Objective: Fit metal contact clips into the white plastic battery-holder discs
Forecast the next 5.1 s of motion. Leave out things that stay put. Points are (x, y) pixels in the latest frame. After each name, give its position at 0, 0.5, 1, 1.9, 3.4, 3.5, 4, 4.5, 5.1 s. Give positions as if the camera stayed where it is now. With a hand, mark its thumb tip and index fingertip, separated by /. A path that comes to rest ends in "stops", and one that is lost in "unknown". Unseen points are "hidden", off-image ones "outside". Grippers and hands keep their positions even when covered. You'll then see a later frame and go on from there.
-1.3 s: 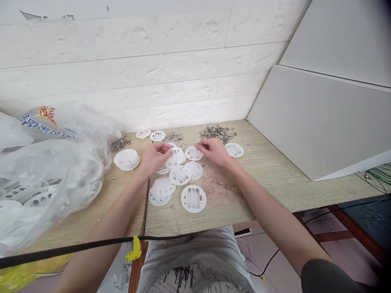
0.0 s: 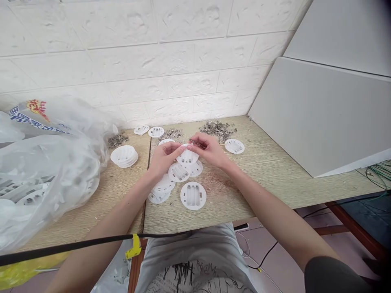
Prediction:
white plastic battery-holder disc: (188, 155) (188, 156) (188, 156) (215, 134) (237, 144) (237, 143) (235, 145) (236, 145) (235, 141)
small metal contact strip: hidden hidden hidden (224, 122) (239, 133) (244, 129) (242, 131) hidden hidden
right hand: (186, 146)/(192, 148) (186, 147)/(192, 148) (186, 147)/(189, 146) (214, 123)/(217, 127) (230, 139)/(234, 141) (232, 136)/(237, 137) (232, 137)/(235, 140) (226, 137)/(228, 136) (227, 150)/(229, 136)

